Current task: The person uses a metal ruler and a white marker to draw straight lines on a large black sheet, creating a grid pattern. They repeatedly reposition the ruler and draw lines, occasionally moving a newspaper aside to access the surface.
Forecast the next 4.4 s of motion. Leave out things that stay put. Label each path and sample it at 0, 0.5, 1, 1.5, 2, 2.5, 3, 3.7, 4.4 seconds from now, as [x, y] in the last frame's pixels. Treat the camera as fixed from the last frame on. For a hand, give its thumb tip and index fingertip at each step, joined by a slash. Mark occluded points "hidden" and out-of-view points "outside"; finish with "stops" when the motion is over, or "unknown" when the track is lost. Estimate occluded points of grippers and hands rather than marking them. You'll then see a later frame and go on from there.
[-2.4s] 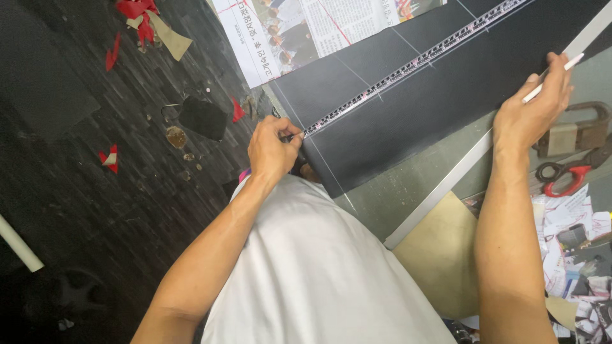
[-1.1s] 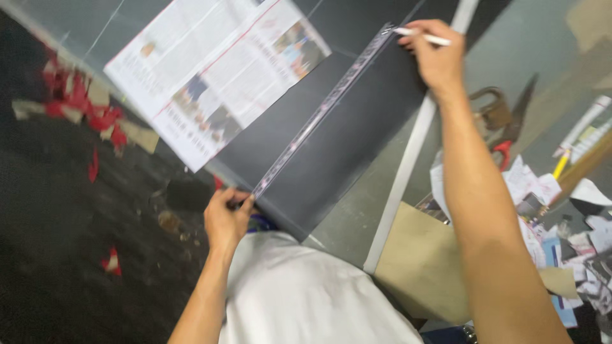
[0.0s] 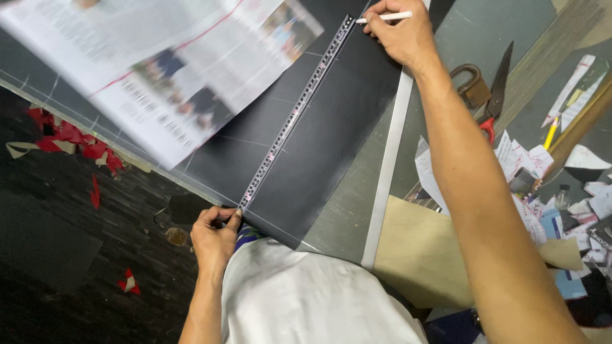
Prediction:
white marker pen: [384, 17] [386, 13] [390, 18] [351, 133] [125, 183] [133, 185] [215, 210] [270, 238] [290, 268]
retractable tape measure: [295, 113] [291, 115] [271, 137] [60, 157] outside outside outside outside [38, 275]
left hand: [239, 214]/[235, 213] [238, 213]/[234, 212] [237, 215]/[233, 215] [146, 195]/[143, 192] [60, 139]/[57, 136] [42, 136]/[39, 135] [44, 132]/[41, 129] [30, 115]/[26, 110] [45, 214]/[43, 207]
right hand: [370, 16]/[369, 20] [371, 11]/[370, 14] [375, 13]/[374, 15] [339, 117]/[341, 106] [118, 176]/[113, 165] [123, 179]/[122, 168] [200, 198]/[212, 190] [271, 226]/[275, 217] [289, 248]/[295, 224]

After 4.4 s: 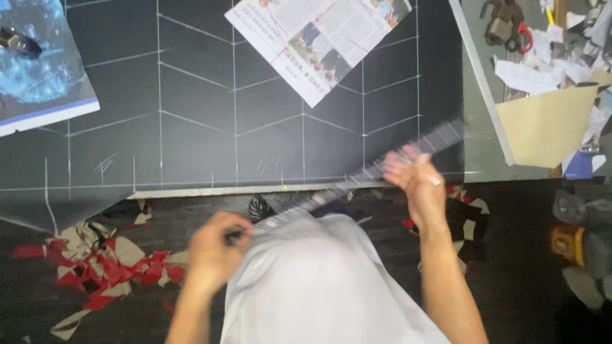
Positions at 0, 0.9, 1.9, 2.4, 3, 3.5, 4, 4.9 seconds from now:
long metal ruler: [467, 43] [467, 43] [467, 43] [467, 43] outside outside [415, 8] outside
white marker pen: [428, 176] [419, 134] [533, 26] [479, 40] [494, 65] [528, 92] [518, 82] outside
retractable tape measure: [339, 189] hidden outside stops
newspaper sheet with red lines: [316, 33] [316, 33] outside outside outside outside outside outside
left hand: [247, 235]/[246, 228] [396, 92]/[369, 57] [362, 24]/[349, 16] [393, 10]/[383, 18] outside outside outside outside
right hand: [421, 158]/[408, 150] [410, 117]/[388, 117] [505, 31]/[513, 11] [458, 48]/[457, 33] [470, 71]/[480, 55] [505, 93]/[512, 77] [478, 86]/[485, 76] outside

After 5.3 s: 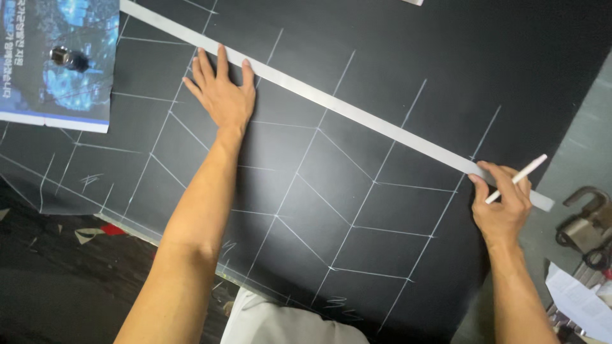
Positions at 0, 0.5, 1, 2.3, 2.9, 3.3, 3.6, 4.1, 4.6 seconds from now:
long metal ruler: [320, 97] [320, 97] [313, 89] [320, 91] [320, 87] [310, 82] [318, 88] [311, 89] [311, 95]
white marker pen: [516, 179] [514, 175] [505, 164] [517, 171] [517, 165] [522, 159] [519, 161] [526, 154] [381, 67]
left hand: [247, 64]/[220, 45] [245, 66]/[212, 49] [244, 69]/[202, 49] [269, 64]/[217, 41] [268, 61]/[217, 37] [267, 66]/[215, 45] [284, 78]/[214, 47] [287, 90]/[206, 54] [289, 91]/[205, 53]
right hand: [474, 178]/[482, 169] [471, 171]/[481, 162] [466, 163]/[476, 151] [481, 168]/[483, 161] [480, 163]/[483, 156] [482, 158]/[489, 148] [481, 158]/[488, 148] [483, 157]/[495, 142] [393, 48]/[362, 58]

